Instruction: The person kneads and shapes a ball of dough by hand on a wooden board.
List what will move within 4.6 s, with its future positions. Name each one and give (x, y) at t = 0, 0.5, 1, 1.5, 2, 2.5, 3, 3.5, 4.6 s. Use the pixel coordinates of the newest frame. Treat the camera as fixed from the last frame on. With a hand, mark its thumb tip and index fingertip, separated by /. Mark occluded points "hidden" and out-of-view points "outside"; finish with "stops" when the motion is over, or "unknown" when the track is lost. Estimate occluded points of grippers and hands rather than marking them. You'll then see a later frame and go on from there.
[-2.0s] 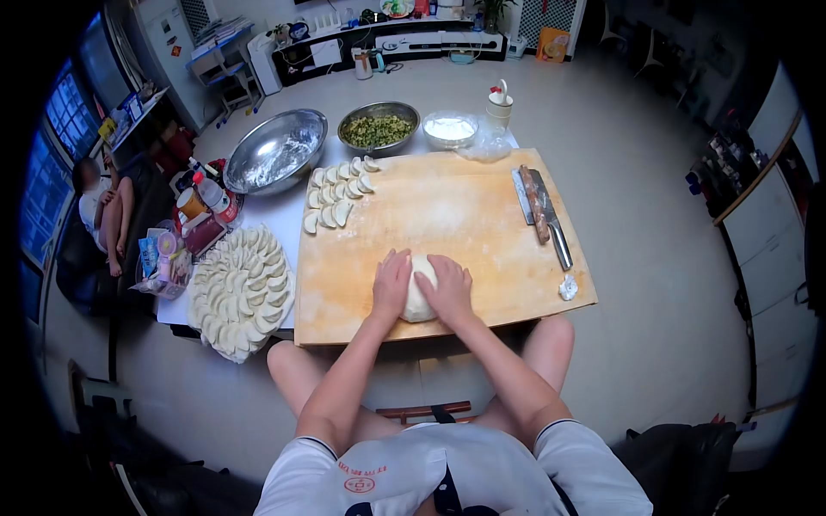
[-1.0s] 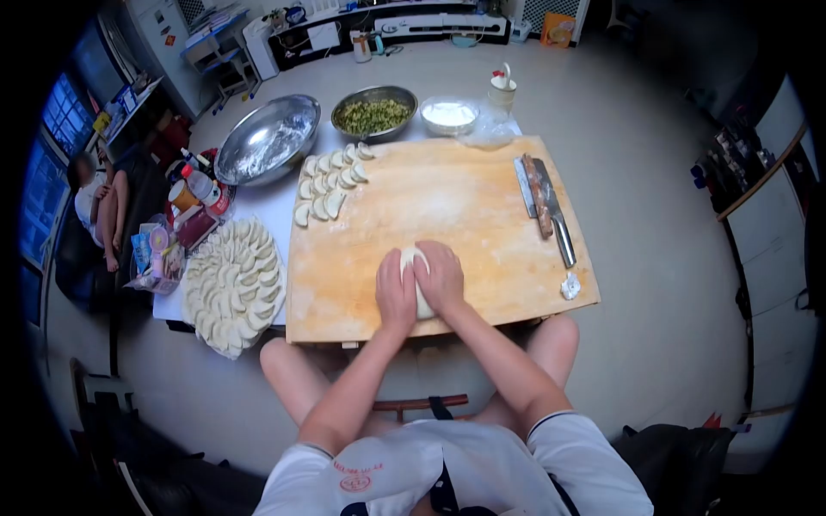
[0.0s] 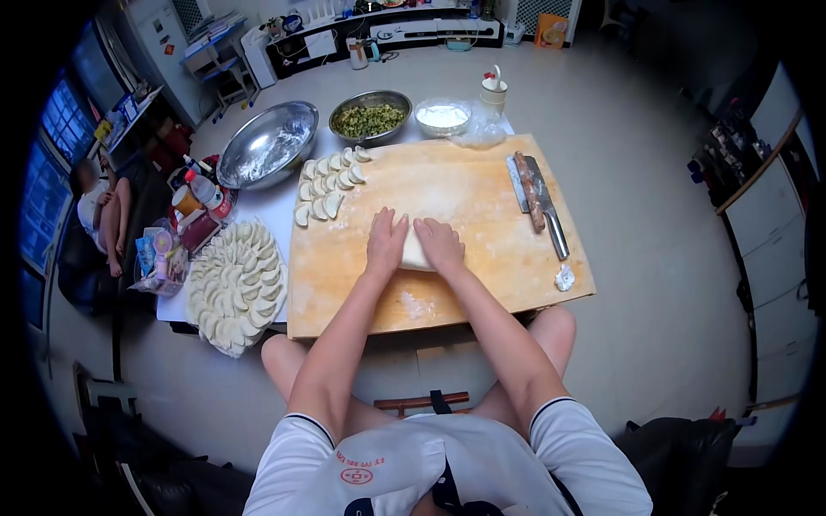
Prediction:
ball of white dough: (414, 246) (414, 275) (420, 268) (419, 256) (406, 274) (435, 207) (434, 203) (413, 228) (425, 229)
left hand: (404, 223)/(397, 214) (401, 266)/(392, 250) (400, 262)/(382, 240) (412, 234)/(401, 219) (404, 298)/(385, 273) (424, 206)/(420, 187) (425, 182)/(419, 176) (406, 251)/(395, 225) (429, 231)/(403, 211)
right hand: (416, 230)/(426, 226) (416, 277)/(440, 250) (441, 249)/(457, 228) (425, 231)/(430, 222) (399, 305)/(420, 267) (436, 214)/(447, 197) (432, 176)/(432, 172) (409, 247)/(401, 223) (424, 217)/(432, 202)

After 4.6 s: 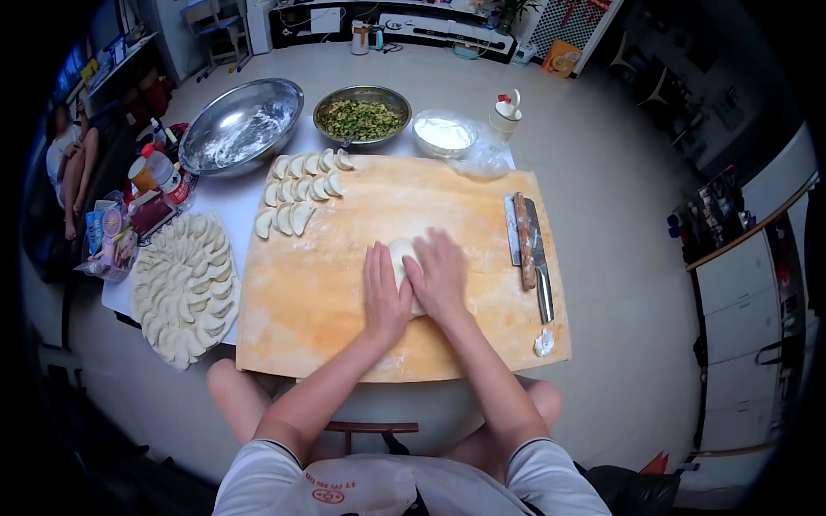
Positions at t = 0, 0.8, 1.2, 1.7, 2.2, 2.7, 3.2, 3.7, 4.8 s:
ball of white dough: (407, 273) (398, 301) (396, 255) (389, 301) (403, 267) (403, 308) (400, 281) (398, 296) (401, 279)
left hand: (412, 278)/(385, 248) (392, 314)/(370, 285) (394, 227)/(384, 207) (391, 318)/(364, 290) (383, 245)/(364, 224) (400, 296)/(376, 271) (395, 274)/(375, 248) (395, 280)/(380, 257) (402, 250)/(402, 233)
right hand: (408, 259)/(419, 240) (417, 318)/(444, 291) (401, 225)/(409, 222) (392, 351)/(407, 321) (416, 239)/(415, 231) (429, 305)/(448, 281) (410, 269)/(422, 250) (406, 278)/(417, 259) (407, 252)/(409, 238)

